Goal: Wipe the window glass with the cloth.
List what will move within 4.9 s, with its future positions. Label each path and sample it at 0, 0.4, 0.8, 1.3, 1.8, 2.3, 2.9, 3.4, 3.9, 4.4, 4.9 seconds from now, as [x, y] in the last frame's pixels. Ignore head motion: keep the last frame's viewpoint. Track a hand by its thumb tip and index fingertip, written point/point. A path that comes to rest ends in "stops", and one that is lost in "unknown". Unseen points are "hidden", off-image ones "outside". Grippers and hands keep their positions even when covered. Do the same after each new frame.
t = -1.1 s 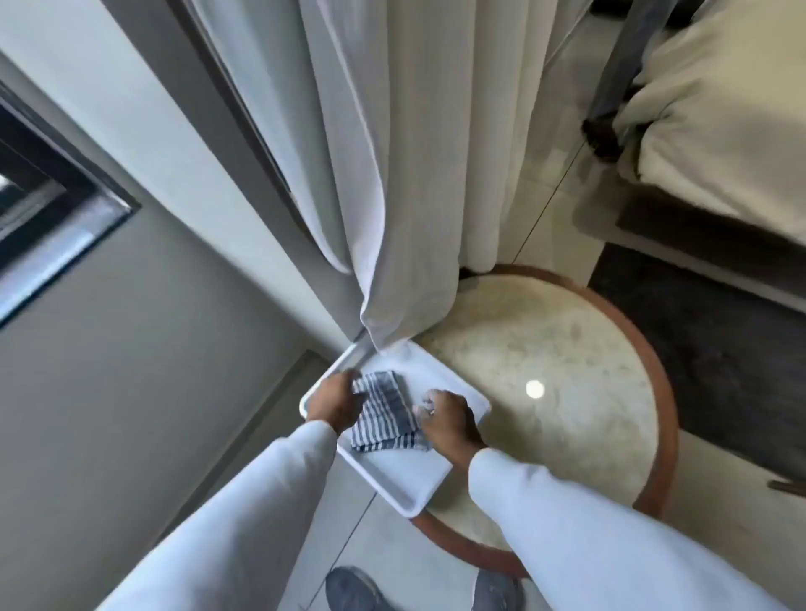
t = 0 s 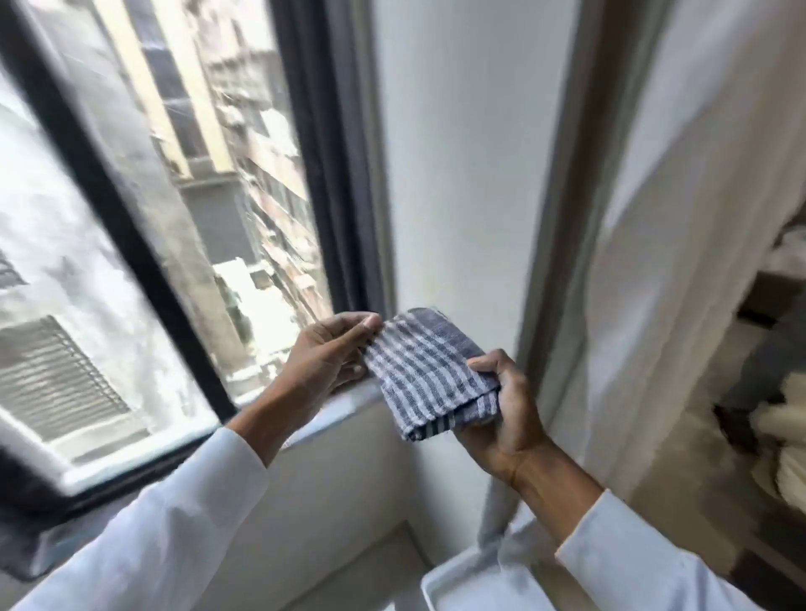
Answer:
blue and white checked cloth: [428, 372] [50, 41] outside outside outside outside outside [118, 125] outside [226, 112] outside
left hand: [384, 327]/[389, 332] outside outside outside outside outside outside outside outside outside outside
right hand: [461, 362]/[423, 344] [83, 55]/[55, 27] outside outside outside outside outside [132, 146]/[63, 116] outside [201, 127]/[207, 75] [130, 30]/outside

